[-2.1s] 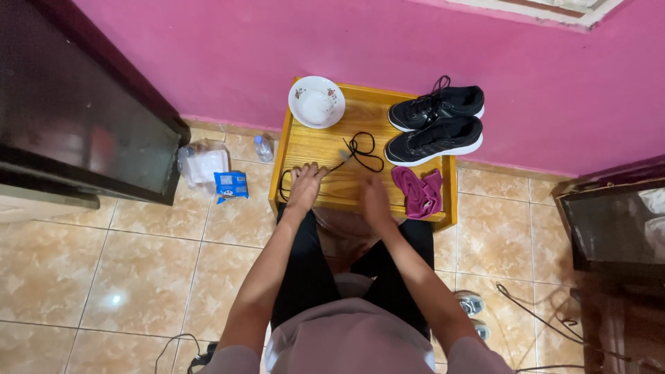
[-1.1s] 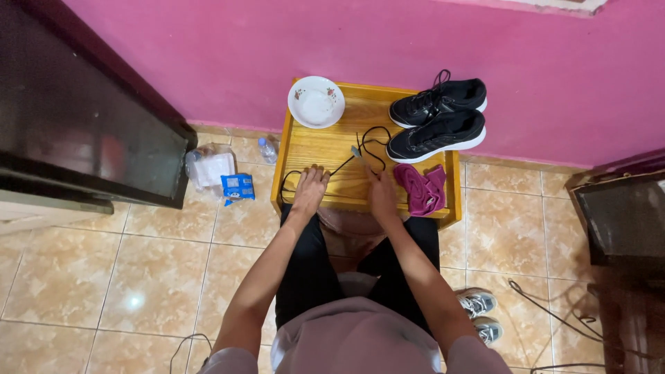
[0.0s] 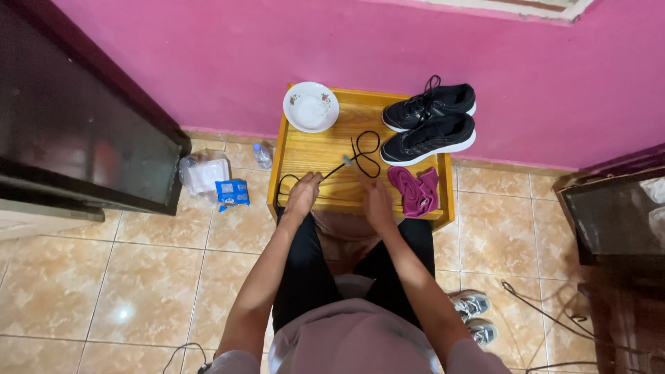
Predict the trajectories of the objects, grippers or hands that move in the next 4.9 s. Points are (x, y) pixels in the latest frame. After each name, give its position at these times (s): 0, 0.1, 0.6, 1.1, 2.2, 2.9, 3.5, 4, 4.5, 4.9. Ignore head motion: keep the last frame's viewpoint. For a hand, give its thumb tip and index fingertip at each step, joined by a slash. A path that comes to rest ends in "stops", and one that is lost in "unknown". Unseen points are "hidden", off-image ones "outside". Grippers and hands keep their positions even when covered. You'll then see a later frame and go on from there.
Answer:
green toothbrush: (359, 173) (343, 185) (360, 178) (343, 182) (352, 170) (339, 178) (343, 176) (357, 165) (350, 170) (346, 173)
black shoelace: (350, 160) (351, 158) (350, 163) (349, 158) (333, 165) (333, 164) (332, 162) (332, 162) (328, 163) (325, 164)
left hand: (318, 185)/(324, 180) (318, 186)/(325, 180) (320, 183)/(312, 187) (315, 184)/(321, 179) (311, 183)/(313, 181) (311, 178)/(307, 178) (309, 187)/(320, 177) stops
right hand: (365, 196)/(358, 184) (354, 202)/(341, 192) (367, 196)/(358, 177) (352, 200)/(341, 180) (360, 187)/(351, 171) (353, 189)/(341, 177) (354, 190)/(344, 178) (365, 184)/(358, 165) (358, 189)/(349, 171) (356, 189)/(345, 173)

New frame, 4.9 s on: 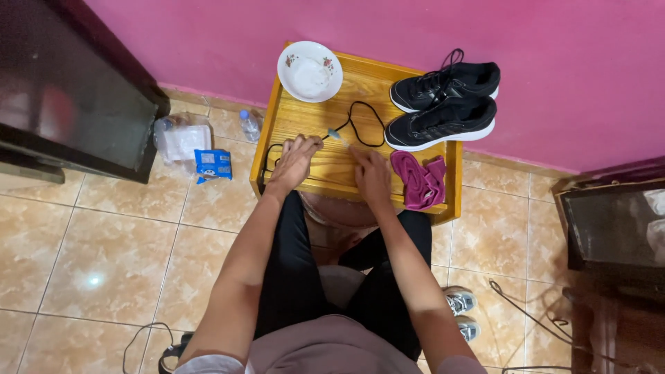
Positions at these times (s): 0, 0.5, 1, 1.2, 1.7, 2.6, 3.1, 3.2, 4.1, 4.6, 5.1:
green toothbrush: (349, 148) (359, 144) (356, 146) (353, 146) (363, 141) (354, 145) (358, 143) (351, 149) (350, 149) (357, 141) (347, 147)
left hand: (306, 158)/(323, 149) (311, 158)/(321, 146) (313, 149)/(304, 151) (313, 152)/(306, 150) (314, 153)/(308, 152) (315, 150)/(309, 149) (308, 152)/(319, 141) (307, 154)/(321, 149) (312, 149)/(303, 151) (306, 152)/(310, 148) (314, 150)/(306, 154)
right hand: (359, 167)/(349, 148) (364, 162)/(359, 143) (362, 163)/(356, 147) (362, 166)/(354, 152) (367, 162)/(363, 140) (362, 164)/(353, 145) (366, 163)/(358, 145) (360, 166)/(350, 149) (359, 167)/(350, 151) (363, 162)/(355, 140) (356, 165)/(347, 148)

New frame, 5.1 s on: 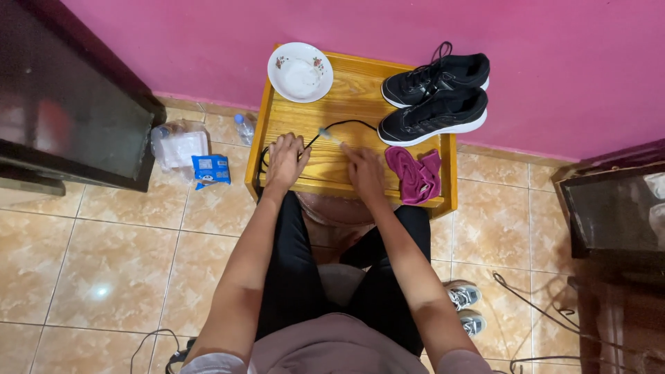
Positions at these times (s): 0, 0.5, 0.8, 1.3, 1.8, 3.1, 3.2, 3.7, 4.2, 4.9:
green toothbrush: (341, 145) (354, 140) (357, 142) (348, 148) (345, 146) (359, 146) (365, 142) (369, 138) (372, 195) (375, 199)
black shoelace: (313, 140) (314, 147) (320, 142) (316, 146) (312, 149) (309, 147) (309, 150) (309, 147) (306, 147) (389, 96)
left hand: (308, 150)/(300, 154) (307, 154)/(308, 145) (306, 157)/(315, 151) (307, 157)/(309, 153) (310, 152)/(301, 156) (306, 153)/(300, 153) (307, 152)/(299, 153) (313, 150)/(304, 151) (324, 167)/(309, 143) (381, 102)/(387, 93)
right hand: (351, 164)/(341, 147) (360, 160)/(354, 139) (362, 159)/(356, 141) (356, 164)/(347, 148) (355, 162)/(348, 154) (365, 162)/(360, 153) (369, 161)/(365, 143) (374, 158)/(372, 139) (384, 215)/(381, 198) (385, 218)/(382, 203)

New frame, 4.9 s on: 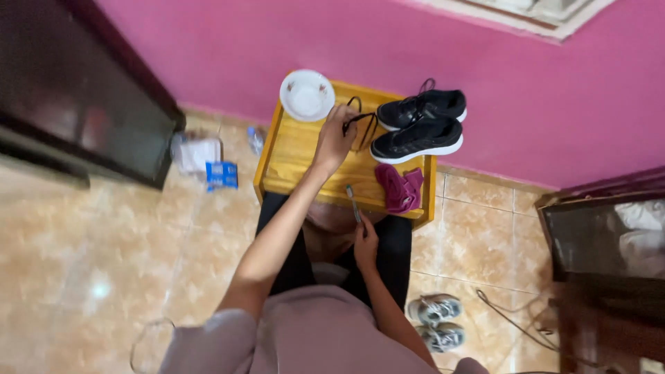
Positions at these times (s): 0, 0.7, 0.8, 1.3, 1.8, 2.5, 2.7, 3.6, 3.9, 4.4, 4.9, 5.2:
green toothbrush: (355, 209) (367, 194) (368, 182) (310, 156) (288, 142) stops
black shoelace: (361, 118) (332, 161) (332, 159) (340, 159) (340, 158) (342, 155) (343, 157) (356, 226) (350, 237) (353, 244) (356, 238) (358, 234)
left hand: (354, 122)/(359, 116) (305, 185)/(303, 166) (306, 186)/(304, 172) (317, 198)/(316, 193) (311, 181)/(306, 170) (309, 179)/(313, 161) (308, 179)/(313, 163) (341, 223)/(342, 212) (335, 243)/(334, 247) (337, 256)/(342, 251) (321, 248)/(327, 240) (318, 242)/(322, 231)
right hand: (361, 223)/(360, 210) (368, 210)/(372, 194) (369, 197)/(372, 179) (303, 167)/(304, 158) (329, 178)/(332, 168) (337, 174)/(337, 163) (345, 175)/(346, 162) (381, 221)/(379, 217) (370, 231)/(374, 214) (383, 237)/(379, 252) (400, 236)/(393, 253) (406, 239)/(386, 236)

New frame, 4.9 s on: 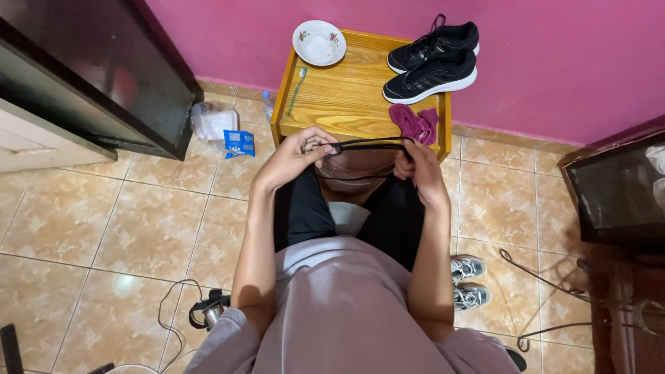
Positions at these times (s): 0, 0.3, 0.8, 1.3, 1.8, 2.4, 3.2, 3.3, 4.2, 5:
black shoelace: (364, 142) (365, 135) (362, 135) (348, 143) (351, 124) (356, 163) (353, 169) (349, 166) (359, 158) (383, 147)
left hand: (329, 151)/(335, 143) (325, 139)/(328, 130) (323, 132)/(327, 125) (341, 141)/(347, 130) (343, 129)/(336, 128) (354, 151)/(360, 142) (343, 133)/(345, 134) (345, 132)/(348, 133) (359, 141)/(360, 140) (308, 154)/(311, 148)
right hand: (408, 141)/(402, 159) (414, 140)/(394, 141) (404, 145)/(391, 144) (361, 148)/(359, 143) (369, 139)/(366, 138) (368, 142)/(365, 140) (368, 142)/(362, 140) (363, 143)/(357, 141) (363, 136)/(361, 132) (478, 106)/(472, 107)

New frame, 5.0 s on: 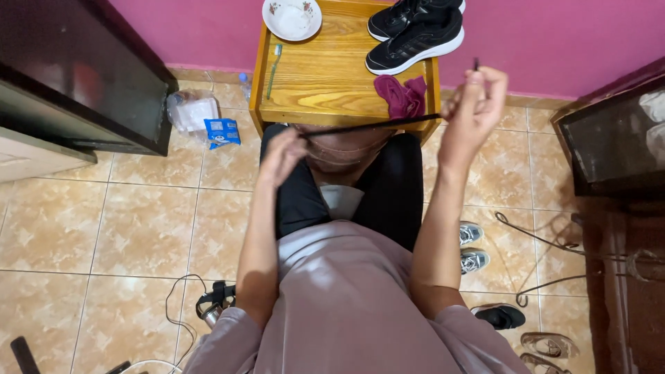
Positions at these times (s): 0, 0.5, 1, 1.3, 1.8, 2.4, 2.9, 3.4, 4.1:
black shoelace: (372, 125) (346, 130) (335, 106) (333, 102) (338, 107) (336, 72) (358, 135) (340, 108) (357, 115)
black sneaker without lace: (416, 45) (416, 45) (416, 45) (416, 45) (416, 45) (424, 34) (321, 97) (297, 105) (307, 102)
left hand: (293, 138)/(296, 131) (218, 106)/(231, 123) (303, 30)/(305, 34) (308, 29)/(308, 30) (326, 52)/(327, 43) (421, 36)/(420, 30) (318, 102)/(316, 104) (313, 124)/(311, 120) (315, 136)/(320, 130)
right hand: (473, 71)/(466, 73) (486, 103)/(481, 101) (409, 140)/(402, 143) (399, 143)/(394, 144) (399, 140)/(393, 140) (396, 138)/(391, 139) (405, 149)/(400, 152) (352, 126)/(349, 126) (328, 136)/(329, 136)

